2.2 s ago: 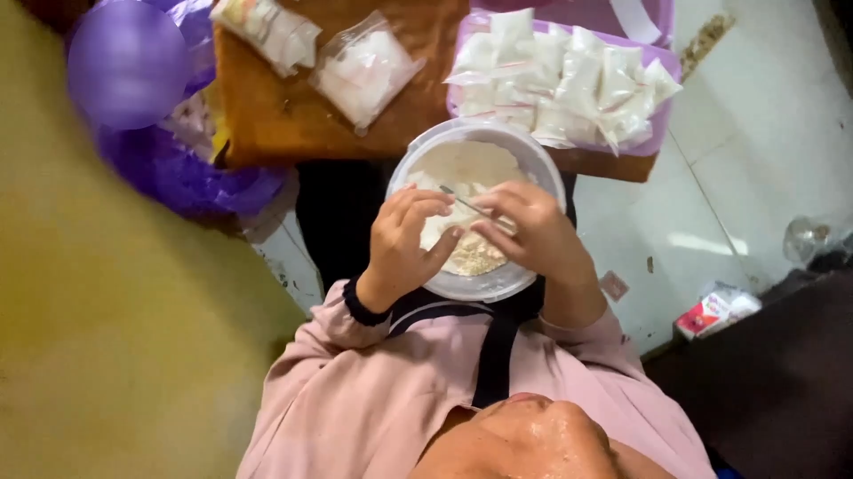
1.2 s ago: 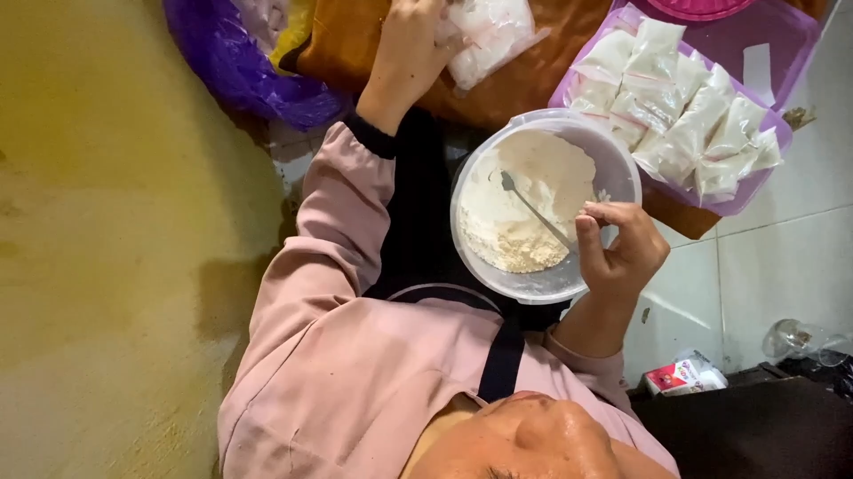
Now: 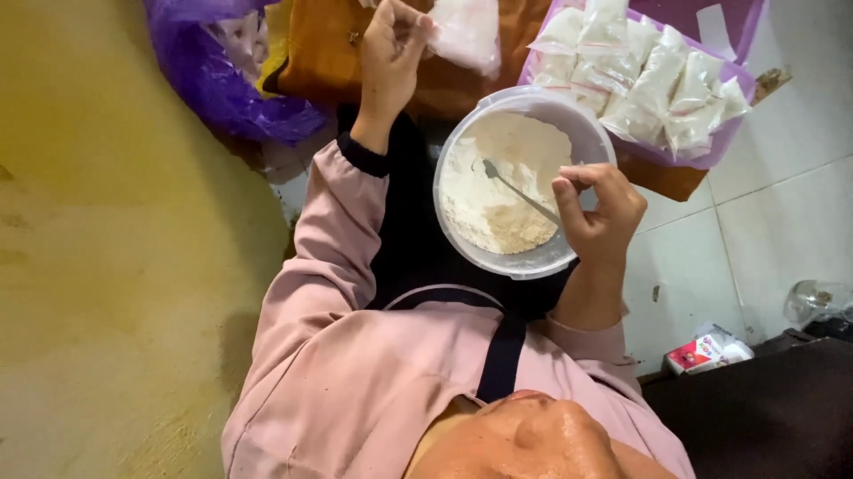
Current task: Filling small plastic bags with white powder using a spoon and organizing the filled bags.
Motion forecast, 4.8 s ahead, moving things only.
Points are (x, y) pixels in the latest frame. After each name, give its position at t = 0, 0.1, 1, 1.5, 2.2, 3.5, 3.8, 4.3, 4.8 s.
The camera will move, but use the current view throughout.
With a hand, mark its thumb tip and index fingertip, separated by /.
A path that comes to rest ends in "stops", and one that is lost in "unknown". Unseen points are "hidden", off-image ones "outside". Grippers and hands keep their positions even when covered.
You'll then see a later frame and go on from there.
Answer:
small clear zip bag: hidden hidden (427, 77) (529, 175) (533, 187) (536, 185) (535, 181) (531, 179) (524, 179)
clear pack of empty zip bags: (465, 32) (464, 34) (450, 69) stops
left hand: (429, 22)/(423, 27) (429, 19)/(421, 25) (434, 76)/(430, 73) (524, 157)/(508, 156) (515, 176)/(513, 170) (518, 176)/(516, 170) (519, 179)/(514, 172) (525, 173)/(520, 173) (515, 175)/(513, 163)
right hand: (556, 177)/(564, 175) (556, 175)/(564, 171) (579, 150)/(583, 153) (534, 184)/(554, 154) (549, 187)/(559, 178) (556, 184)/(562, 177) (550, 182)/(555, 176) (538, 184)/(534, 172) (512, 193)/(521, 191)

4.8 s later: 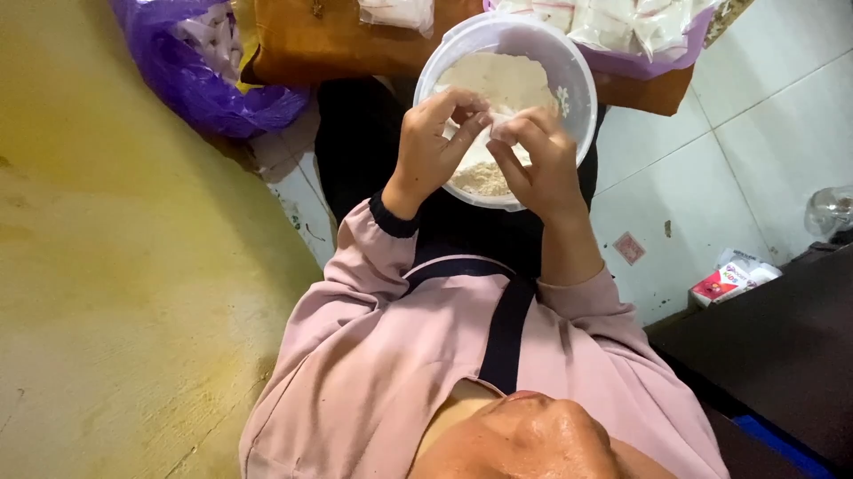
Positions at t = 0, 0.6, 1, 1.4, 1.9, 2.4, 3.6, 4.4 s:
small clear zip bag: (497, 125) (513, 116) (511, 112) (502, 128) (497, 134) (494, 130) (465, 119) (460, 113)
left hand: (487, 122)/(482, 109) (491, 121)/(484, 99) (492, 112)/(474, 70) (510, 137)/(509, 99) (513, 144)/(502, 113) (510, 137)/(495, 112) (493, 134)/(471, 98) (489, 127)/(466, 90)
right hand: (488, 143)/(496, 138) (528, 127)/(537, 136) (530, 124)/(539, 134) (494, 155)/(500, 141) (488, 163)/(503, 141) (489, 157)/(504, 135) (533, 170)/(537, 158) (514, 139)/(521, 117)

